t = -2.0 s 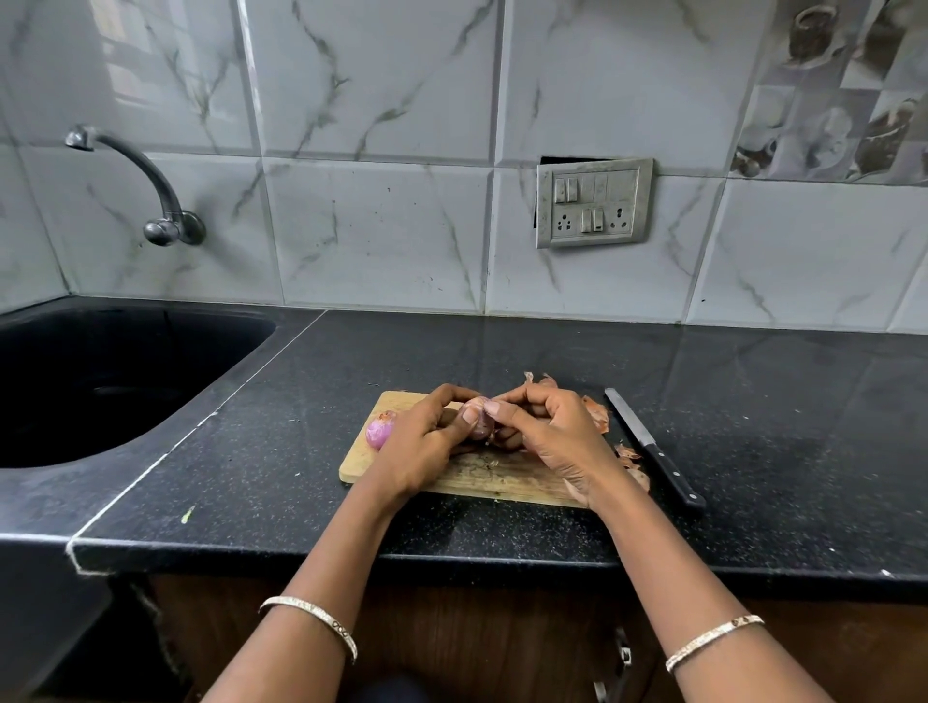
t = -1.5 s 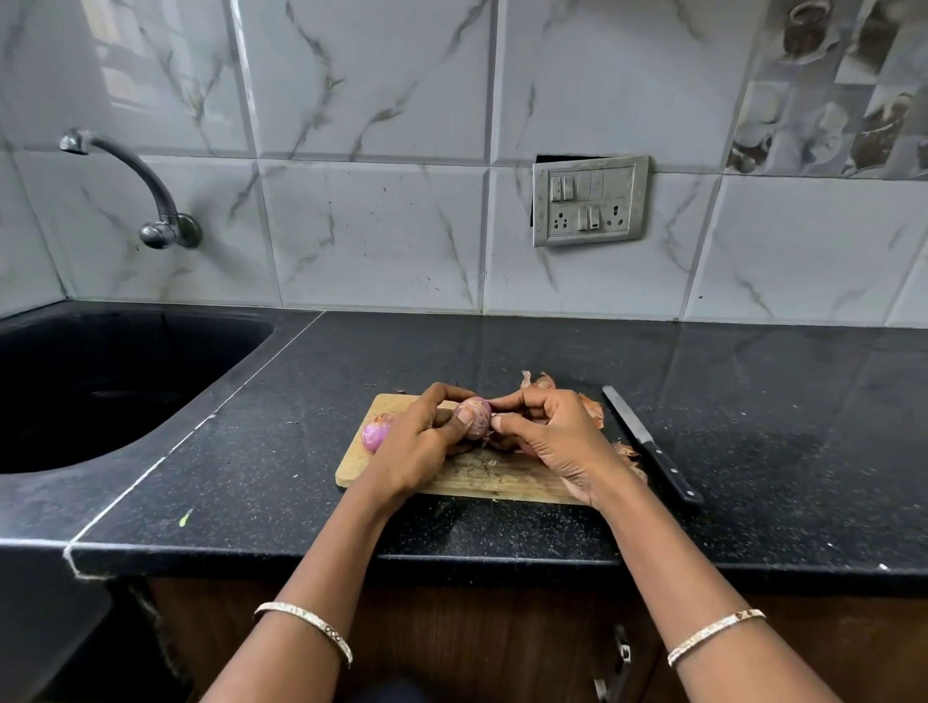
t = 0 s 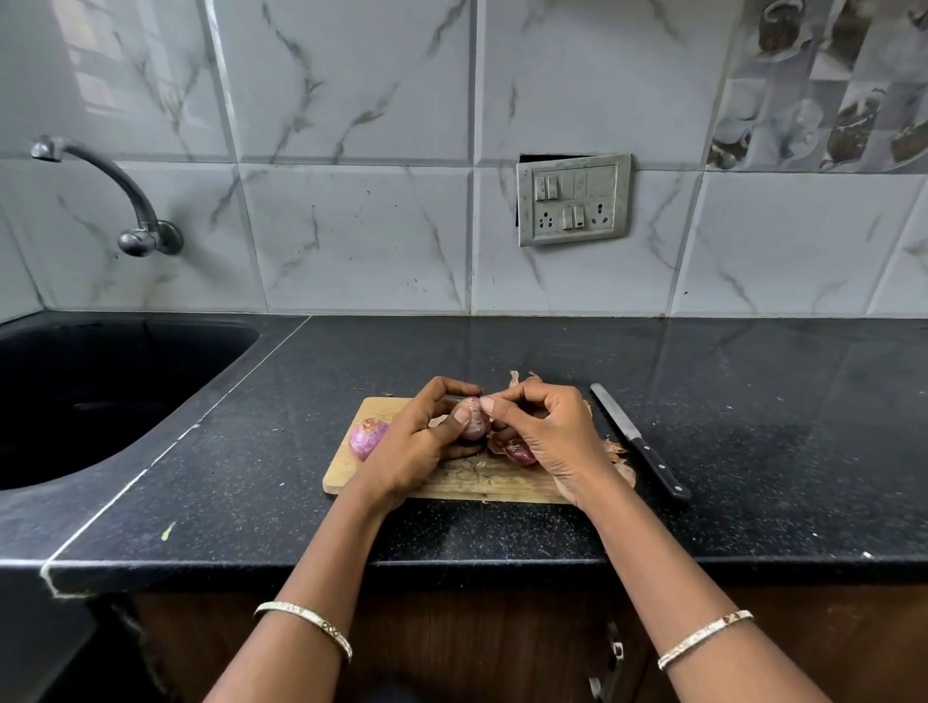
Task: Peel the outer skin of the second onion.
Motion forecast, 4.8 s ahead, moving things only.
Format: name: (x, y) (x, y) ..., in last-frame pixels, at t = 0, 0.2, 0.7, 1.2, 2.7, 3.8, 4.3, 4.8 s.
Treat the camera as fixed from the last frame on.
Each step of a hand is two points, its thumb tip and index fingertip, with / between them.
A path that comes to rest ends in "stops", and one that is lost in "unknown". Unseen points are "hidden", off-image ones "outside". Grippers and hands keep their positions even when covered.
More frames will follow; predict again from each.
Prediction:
left hand: (468, 410)/(478, 396) (473, 412)/(478, 394) (483, 424)/(465, 391) (473, 427)/(464, 386) (476, 427)/(471, 388) (474, 430)/(475, 391) (472, 430)/(474, 390) (471, 420)/(476, 391)
right hand: (484, 404)/(487, 403) (480, 402)/(486, 399) (480, 408)/(487, 408) (502, 394)/(502, 398) (478, 408)/(482, 396) (490, 411)/(488, 403) stops

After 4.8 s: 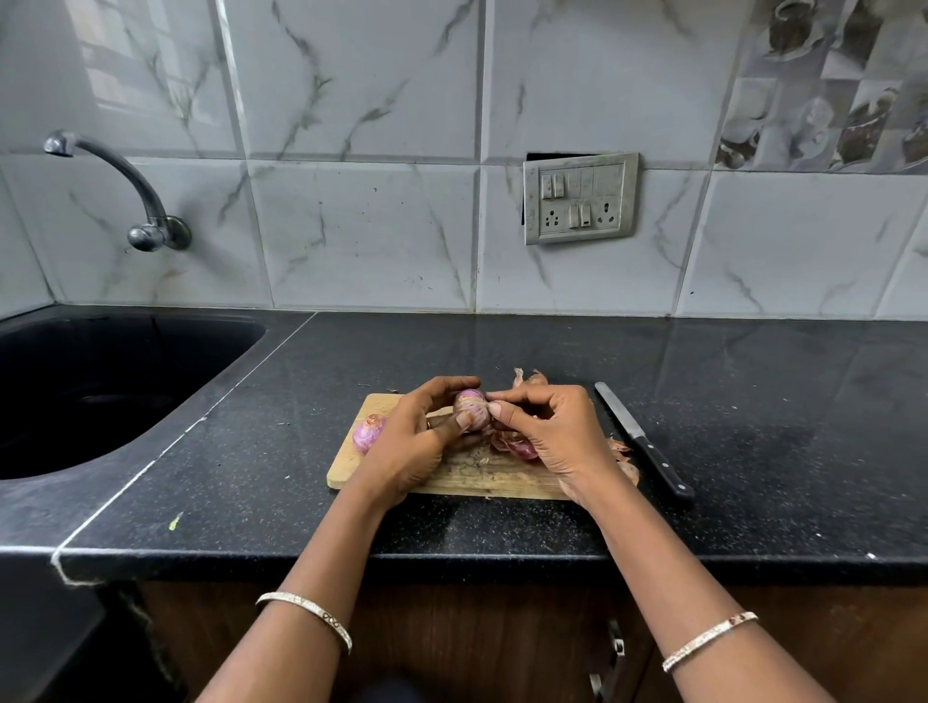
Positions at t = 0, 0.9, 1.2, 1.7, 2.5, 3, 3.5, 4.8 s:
left hand: (475, 416)/(480, 387) (471, 413)/(481, 385) (489, 433)/(481, 384) (474, 421)/(471, 384) (465, 413)/(475, 386) (462, 411)/(480, 391) stops
right hand: (493, 408)/(491, 395) (497, 407)/(492, 396) (482, 412)/(489, 398) (492, 403)/(489, 381) (490, 416)/(487, 389) (479, 420)/(495, 416) (473, 429)/(492, 405) (485, 414)/(487, 411)

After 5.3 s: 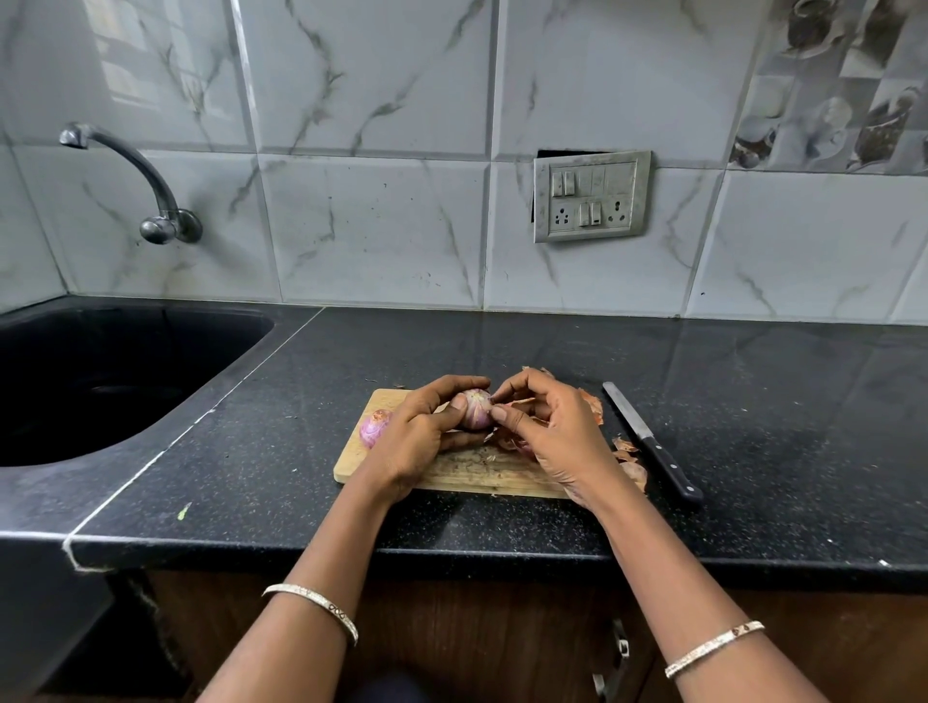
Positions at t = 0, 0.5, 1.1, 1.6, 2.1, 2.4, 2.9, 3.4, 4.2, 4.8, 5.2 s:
left hand: (464, 403)/(489, 388) (462, 399)/(485, 386) (480, 406)/(492, 385) (494, 426)/(490, 389) (491, 438)/(482, 396) (496, 450)/(478, 401) (490, 448)/(471, 403) (490, 450)/(470, 401) (493, 452)/(480, 398) (494, 460)/(480, 404) (492, 459)/(480, 407)

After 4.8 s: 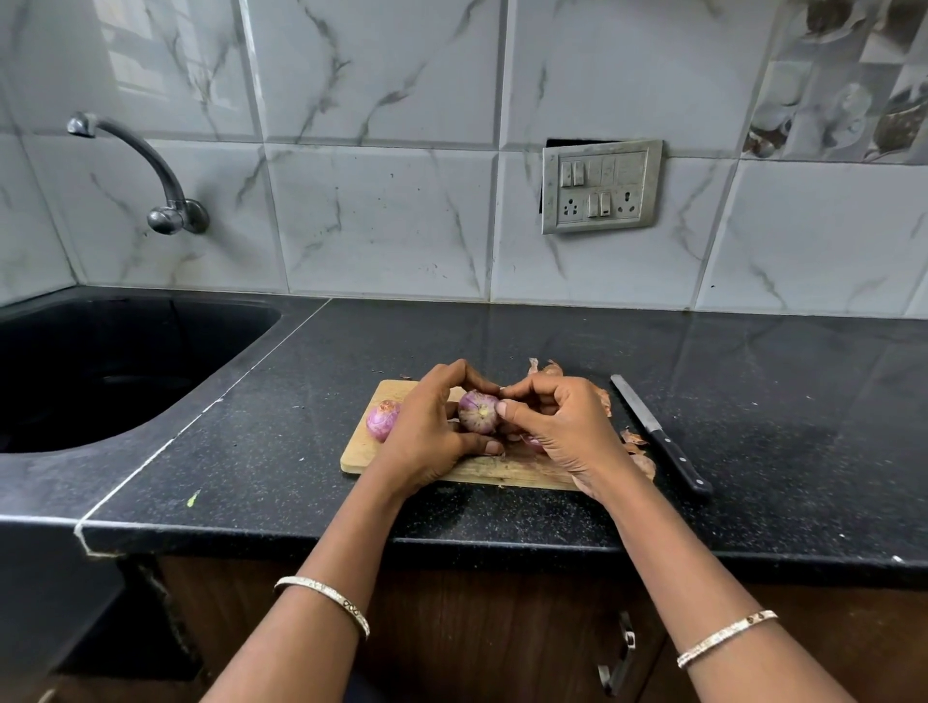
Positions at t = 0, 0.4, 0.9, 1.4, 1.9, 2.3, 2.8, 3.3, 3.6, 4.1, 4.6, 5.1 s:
left hand: (501, 451)/(487, 395) (499, 451)/(487, 398) (501, 443)/(483, 388) (494, 440)/(486, 386) (491, 433)/(482, 382) (494, 441)/(478, 388) (499, 438)/(478, 386) (498, 441)/(481, 387) (493, 440)/(482, 389) (499, 430)/(491, 394) (504, 434)/(485, 386) (494, 421)/(472, 386)
right hand: (501, 407)/(500, 400) (493, 410)/(496, 398) (489, 412)/(500, 401) (509, 392)/(518, 393) (490, 400)/(497, 383) (506, 407)/(496, 389) stops

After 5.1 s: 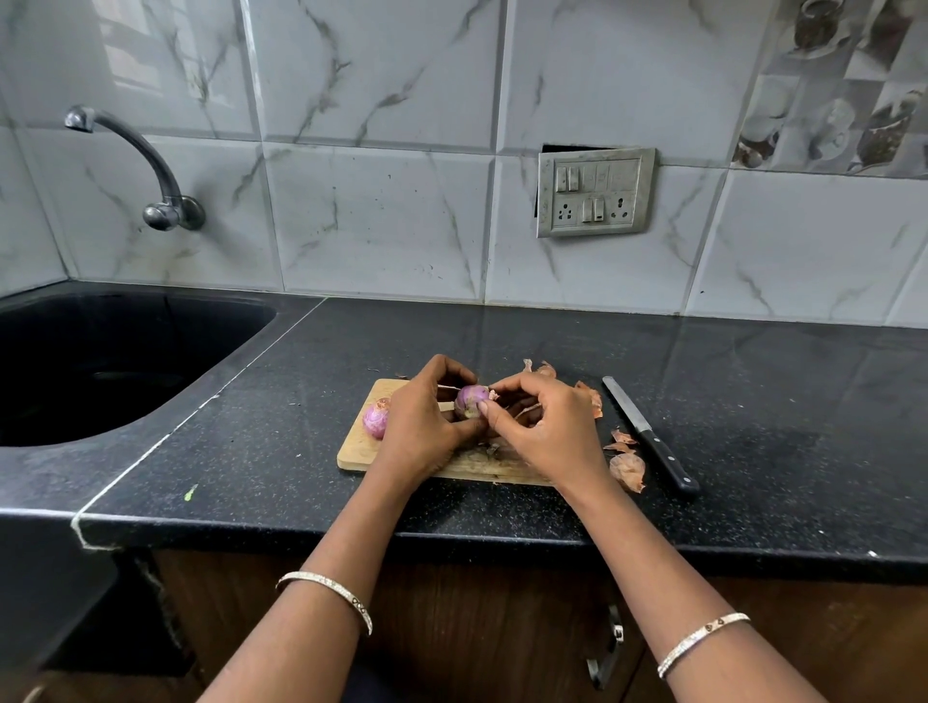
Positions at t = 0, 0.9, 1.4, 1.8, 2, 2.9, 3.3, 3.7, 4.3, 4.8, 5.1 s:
left hand: (489, 419)/(468, 384) (498, 430)/(478, 385) (498, 429)/(476, 388) (502, 433)/(475, 389) (504, 436)/(477, 390) (501, 435)/(477, 389) (503, 430)/(475, 387) (506, 428)/(475, 385) (494, 436)/(482, 390) stops
right hand: (483, 403)/(491, 393) (494, 406)/(493, 390) (491, 409)/(490, 393) (493, 407)/(495, 398) (499, 405)/(497, 402) (508, 398)/(505, 395) (499, 402)/(494, 392) (507, 397)/(507, 399) (485, 393)/(489, 387) (487, 398)/(485, 384) (490, 404)/(487, 388)

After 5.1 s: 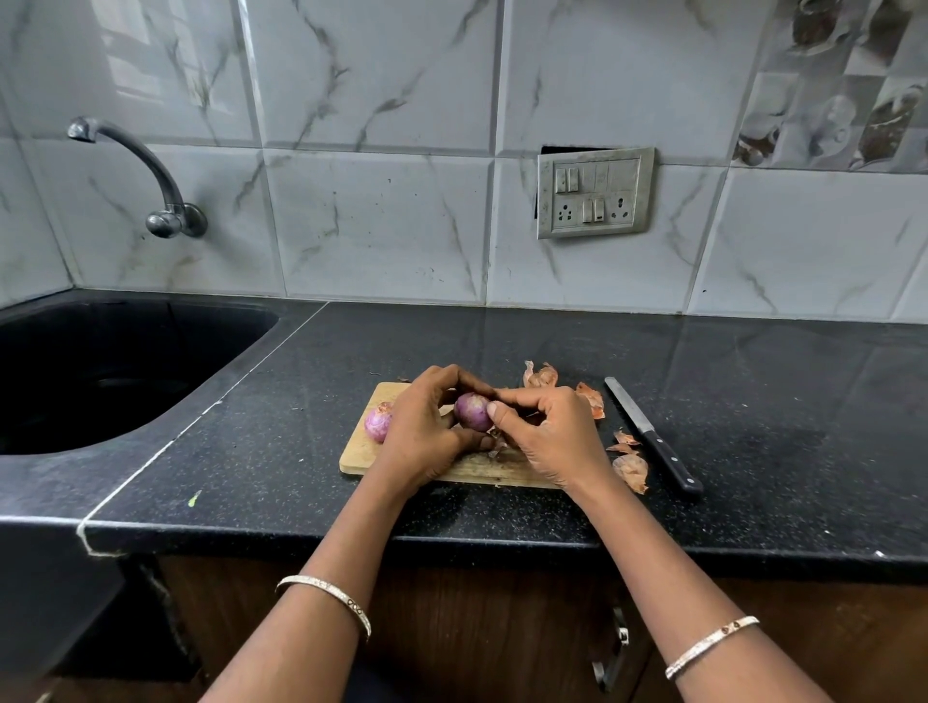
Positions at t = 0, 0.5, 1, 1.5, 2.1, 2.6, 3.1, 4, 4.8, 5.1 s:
left hand: (493, 442)/(483, 395) (494, 442)/(475, 393) (492, 445)/(481, 400) (489, 446)/(479, 402) (485, 448)/(484, 401) (501, 441)/(477, 395) (505, 438)/(470, 398) (506, 427)/(475, 393) (497, 429)/(484, 389) (495, 426)/(482, 391)
right hand: (492, 406)/(488, 391) (494, 406)/(488, 394) (503, 403)/(491, 395) (502, 406)/(489, 403) (489, 399)/(489, 393) (493, 397)/(492, 390) (507, 404)/(494, 389) (511, 402)/(497, 388) (500, 395)/(498, 387) (503, 395)/(496, 388)

